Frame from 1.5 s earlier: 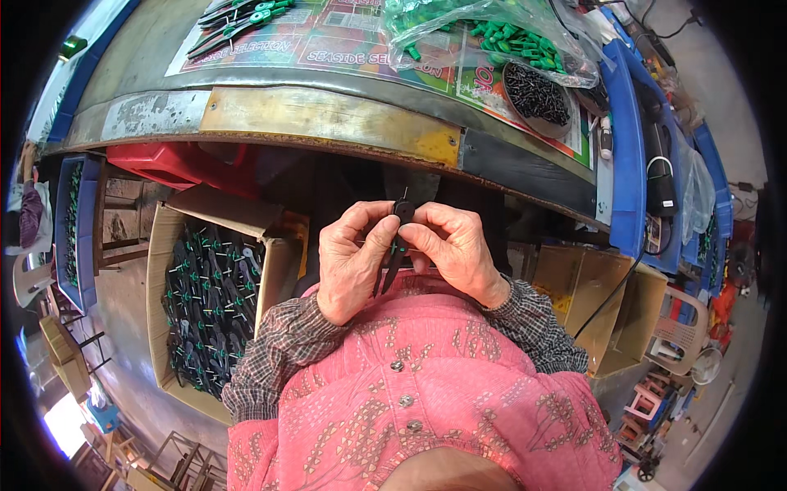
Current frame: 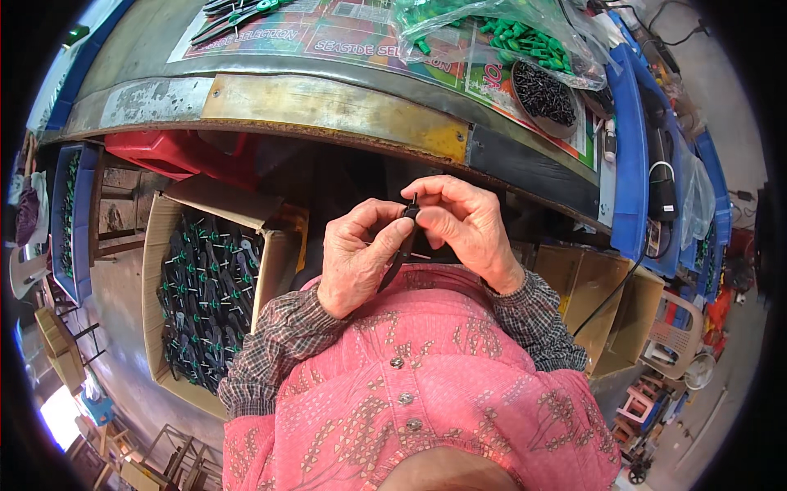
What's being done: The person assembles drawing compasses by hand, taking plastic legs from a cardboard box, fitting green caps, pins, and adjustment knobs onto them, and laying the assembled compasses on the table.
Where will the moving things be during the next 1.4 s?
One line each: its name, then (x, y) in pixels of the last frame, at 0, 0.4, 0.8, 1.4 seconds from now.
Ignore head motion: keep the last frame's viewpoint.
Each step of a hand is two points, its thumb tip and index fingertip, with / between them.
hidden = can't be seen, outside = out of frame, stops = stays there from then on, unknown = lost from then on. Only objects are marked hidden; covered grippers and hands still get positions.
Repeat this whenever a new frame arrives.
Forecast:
right hand: (413, 217)/(409, 192) (419, 200)/(413, 204) (420, 205)/(416, 211) (408, 223)/(409, 194)

